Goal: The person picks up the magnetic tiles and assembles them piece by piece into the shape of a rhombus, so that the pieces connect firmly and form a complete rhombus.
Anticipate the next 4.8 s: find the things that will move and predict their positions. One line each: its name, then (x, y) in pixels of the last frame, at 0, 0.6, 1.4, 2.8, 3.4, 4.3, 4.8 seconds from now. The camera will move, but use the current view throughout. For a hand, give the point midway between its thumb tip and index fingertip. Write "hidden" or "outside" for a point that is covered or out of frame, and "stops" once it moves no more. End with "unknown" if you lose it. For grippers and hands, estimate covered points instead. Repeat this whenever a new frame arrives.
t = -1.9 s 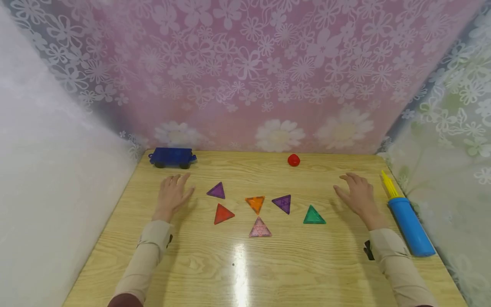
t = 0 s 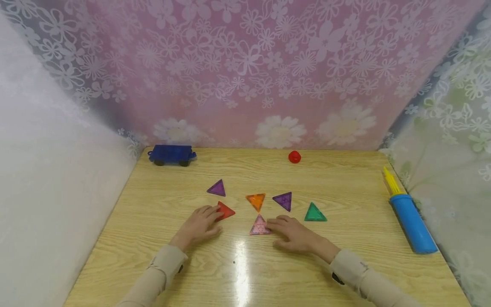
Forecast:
red triangular magnetic tile: (225, 211) (228, 216) (231, 224) (235, 223) (240, 230) (241, 234) (237, 239)
pink triangular magnetic tile: (259, 226) (260, 229) (261, 232) (260, 228) (259, 230) (255, 234) (252, 240)
left hand: (228, 220) (230, 224) (235, 221) (243, 222) (250, 230) (247, 234) (244, 237)
right hand: (274, 233) (275, 235) (266, 228) (264, 226) (262, 228) (259, 231) (256, 238)

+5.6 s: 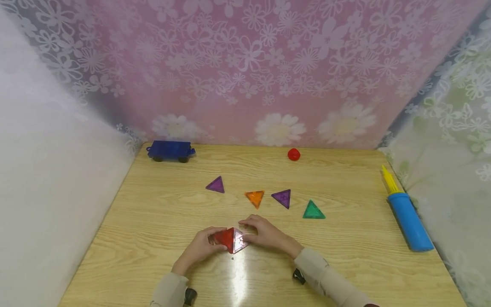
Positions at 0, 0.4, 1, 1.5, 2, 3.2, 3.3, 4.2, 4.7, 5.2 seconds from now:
purple triangular magnetic tile: (217, 185) (217, 185) (217, 185) (217, 185) (221, 193) (242, 214) (244, 215) (243, 215) (249, 218) (252, 218)
right hand: (246, 230) (236, 212) (227, 200) (225, 200) (231, 207) (254, 230) (255, 231) (249, 212) (253, 216) (257, 216)

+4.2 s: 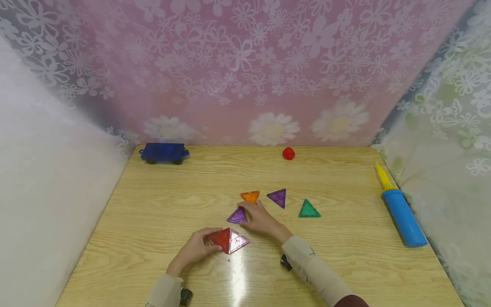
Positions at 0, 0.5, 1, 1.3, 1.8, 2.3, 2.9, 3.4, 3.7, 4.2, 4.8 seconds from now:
red triangular magnetic tile: (222, 240) (223, 238) (222, 234) (224, 233) (225, 231) (226, 231) (228, 226) (230, 227) stops
pink triangular magnetic tile: (237, 241) (237, 240) (236, 236) (237, 235) stops
purple triangular magnetic tile: (238, 217) (244, 219) (248, 219) (248, 219) (246, 220) (247, 221) (242, 219) (240, 221) stops
left hand: (228, 238) (229, 237) (228, 232) (229, 231) (230, 229) (232, 227) (234, 223) (237, 225) (239, 225) stops
right hand: (244, 213) (248, 217) (253, 217) (254, 217) (251, 218) (252, 216) (247, 218) (245, 220) (242, 223) (242, 223) (243, 219)

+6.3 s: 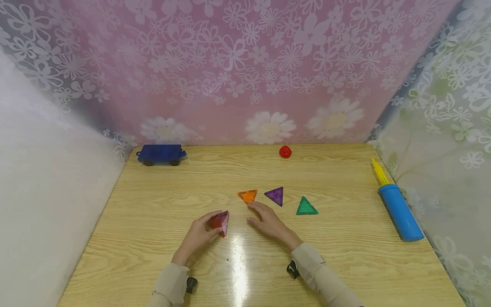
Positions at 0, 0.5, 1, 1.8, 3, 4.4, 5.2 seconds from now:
orange triangular magnetic tile: (249, 196) (248, 199) (249, 209) (250, 215) (250, 214) (250, 226) (251, 226)
purple triangular magnetic tile: (276, 195) (276, 195) (276, 195) (276, 195) (275, 195) (274, 213) (272, 213)
left hand: (227, 220) (227, 221) (227, 220) (230, 215) (261, 228) stops
right hand: (253, 210) (253, 215) (255, 224) (267, 221) (279, 207) (282, 213) (279, 210)

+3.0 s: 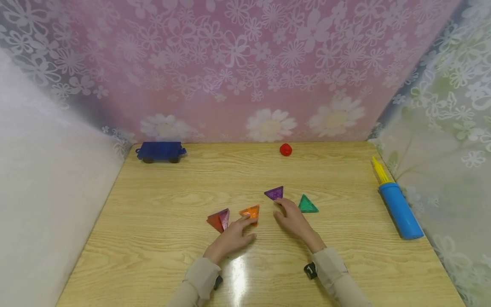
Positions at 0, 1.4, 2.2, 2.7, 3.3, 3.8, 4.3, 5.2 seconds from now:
orange triangular magnetic tile: (251, 212) (251, 225) stops
purple triangular magnetic tile: (275, 194) (275, 212) (273, 212) (274, 214) (273, 219) (269, 224) stops
right hand: (279, 206) (283, 212) (280, 208) (280, 210) (280, 215) (274, 221) (271, 223) (271, 225)

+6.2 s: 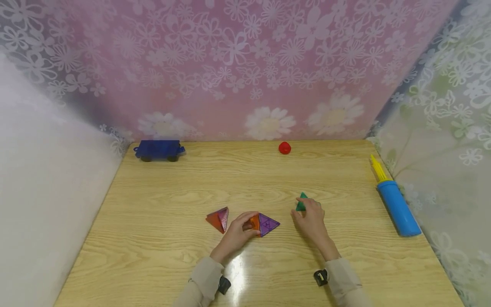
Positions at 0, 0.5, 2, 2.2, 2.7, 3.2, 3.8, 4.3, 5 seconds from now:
green triangular magnetic tile: (302, 202) (302, 203) (295, 207) (293, 207) (285, 209) (275, 213) (275, 213) (273, 217) (269, 219)
right hand: (298, 206) (306, 204) (301, 205) (300, 206) (293, 207) (283, 211) (284, 208) (281, 208) (272, 218)

